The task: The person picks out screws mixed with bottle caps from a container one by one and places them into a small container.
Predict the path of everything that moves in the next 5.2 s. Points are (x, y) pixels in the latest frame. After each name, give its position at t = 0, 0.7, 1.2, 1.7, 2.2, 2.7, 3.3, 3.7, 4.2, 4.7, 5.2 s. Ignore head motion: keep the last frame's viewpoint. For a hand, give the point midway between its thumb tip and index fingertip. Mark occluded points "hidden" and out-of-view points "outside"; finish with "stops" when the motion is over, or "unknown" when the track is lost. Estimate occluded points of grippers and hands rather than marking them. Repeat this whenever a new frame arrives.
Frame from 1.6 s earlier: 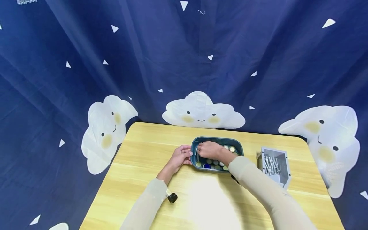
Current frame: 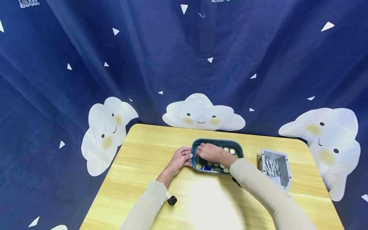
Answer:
small silver screw: hidden (214, 152) (234, 147) (258, 153) (268, 159) (268, 161) (269, 162) hidden hidden hidden hidden
right hand: (199, 153) (219, 152) (236, 149) (260, 151) (271, 161) (271, 163) (271, 164) (271, 159) (252, 147) (222, 146) (204, 152)

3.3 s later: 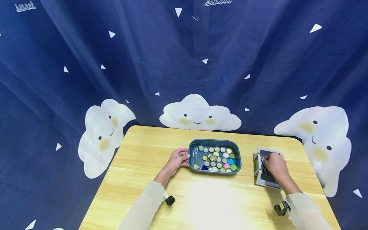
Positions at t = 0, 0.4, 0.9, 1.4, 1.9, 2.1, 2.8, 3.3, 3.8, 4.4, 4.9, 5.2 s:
small silver screw: (197, 150) (197, 150) (197, 150) (197, 150) (197, 150) (197, 150) (197, 150) (196, 150) (196, 150) (202, 148) (210, 148) (220, 148)
right hand: (267, 162) (266, 158) (247, 146) (218, 145) (201, 152) (198, 152) (198, 151) (197, 151) (195, 151) (203, 149) (213, 150) (221, 152)

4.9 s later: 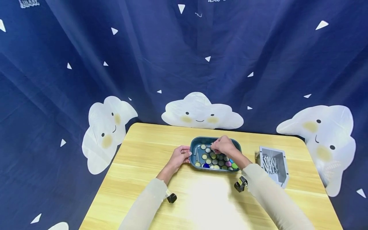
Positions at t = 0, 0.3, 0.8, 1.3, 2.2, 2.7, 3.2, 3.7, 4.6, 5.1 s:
small silver screw: (212, 146) (222, 147) (246, 149) (265, 157) (265, 160) hidden hidden hidden hidden hidden
right hand: (215, 149) (223, 150) (247, 152) (266, 160) (267, 164) (268, 160) (256, 144) (228, 143) (202, 148) (197, 151)

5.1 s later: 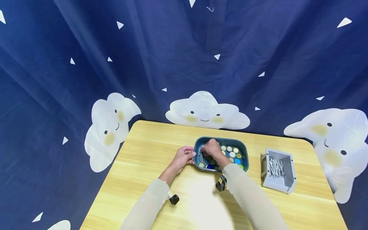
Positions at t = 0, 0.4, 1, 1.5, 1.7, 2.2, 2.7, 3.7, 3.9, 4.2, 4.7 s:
long silver screw: (201, 152) (201, 152) (202, 153) (203, 154) (205, 154) (214, 151) (239, 146) (278, 163) (276, 163) (274, 165) (274, 166)
right hand: (202, 151) (201, 152) (201, 151) (202, 149) (203, 149) (214, 147) (239, 143) (278, 159) (277, 161) stops

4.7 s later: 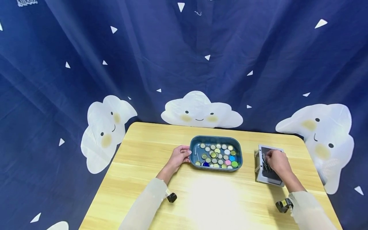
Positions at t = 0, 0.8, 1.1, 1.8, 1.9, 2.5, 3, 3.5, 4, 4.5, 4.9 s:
small silver screw: (196, 150) (196, 150) (196, 150) (196, 150) (196, 150) (196, 150) (195, 151) (194, 150) (198, 149) (202, 147) (211, 145)
right hand: (267, 157) (239, 140) (218, 142) (199, 146) (198, 147) (197, 149) (195, 149) (195, 149) (199, 147) (203, 145) (211, 142)

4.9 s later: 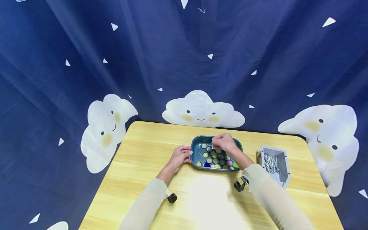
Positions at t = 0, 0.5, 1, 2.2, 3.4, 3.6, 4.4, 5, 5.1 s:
small silver screw: (213, 146) (230, 146) (255, 151) (266, 161) hidden hidden hidden hidden hidden
right hand: (212, 143) (229, 143) (255, 147) (267, 159) (231, 140) (220, 142) (199, 154) (195, 153) (195, 153)

